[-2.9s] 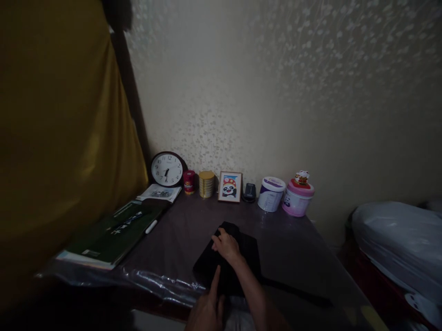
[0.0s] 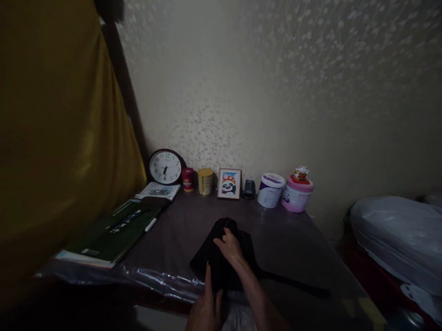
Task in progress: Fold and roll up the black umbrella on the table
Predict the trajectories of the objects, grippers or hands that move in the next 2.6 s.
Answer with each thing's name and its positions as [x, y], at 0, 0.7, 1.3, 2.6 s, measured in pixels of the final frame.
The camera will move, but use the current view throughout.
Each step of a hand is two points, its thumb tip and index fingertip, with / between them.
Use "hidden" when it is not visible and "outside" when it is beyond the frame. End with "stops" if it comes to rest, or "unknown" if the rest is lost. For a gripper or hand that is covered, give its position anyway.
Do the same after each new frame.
right hand: [216, 239]/[222, 229] [217, 250]/[211, 252] [225, 227]/[221, 221] [248, 245]/[245, 242]

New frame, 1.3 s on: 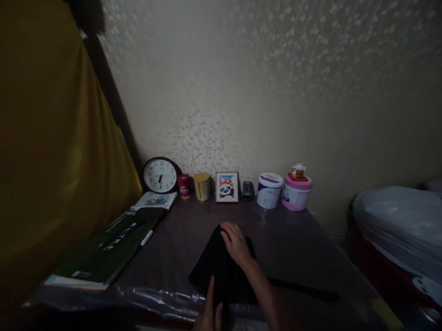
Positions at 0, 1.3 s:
right hand: [223, 234]/[219, 228] [249, 251]/[246, 248]

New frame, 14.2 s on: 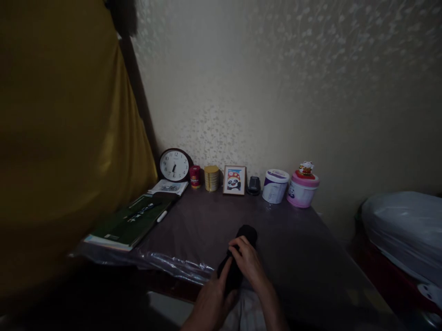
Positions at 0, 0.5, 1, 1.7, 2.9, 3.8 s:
black folding umbrella: [238, 256] [235, 257] [236, 255] [234, 251] [236, 256] [228, 253]
left hand: [231, 292]/[231, 257] [227, 292]/[218, 255] [215, 296]/[230, 264] [213, 294]/[223, 261] [224, 296]/[218, 261] [202, 284]/[204, 254]
right hand: [233, 247]/[229, 249] [259, 243]/[255, 244] [231, 246]/[226, 241] [227, 247]/[219, 243] [271, 250]/[267, 250] [271, 252]/[267, 250]

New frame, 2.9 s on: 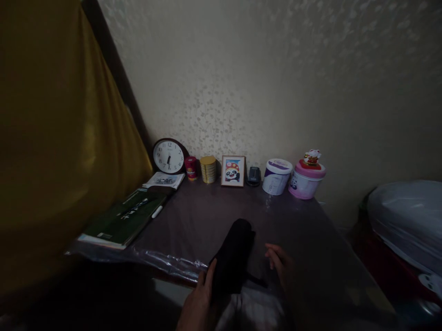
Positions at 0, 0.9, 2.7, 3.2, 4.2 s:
black folding umbrella: [232, 255] [224, 251] hidden hidden [245, 243]
left hand: [218, 297]/[213, 260] [197, 284]/[199, 253] unknown

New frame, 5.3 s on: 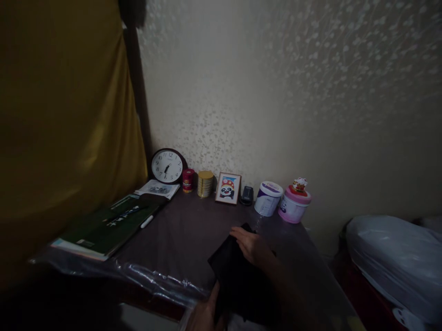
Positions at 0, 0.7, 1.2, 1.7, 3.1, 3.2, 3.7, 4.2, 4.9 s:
right hand: [239, 240]/[229, 235] [238, 229]/[235, 232] [236, 231]/[232, 233] [234, 234]/[230, 236] [235, 233]/[235, 231] [228, 235]/[229, 232] [251, 240]/[251, 233] [264, 263]/[266, 252] [249, 258]/[245, 254]

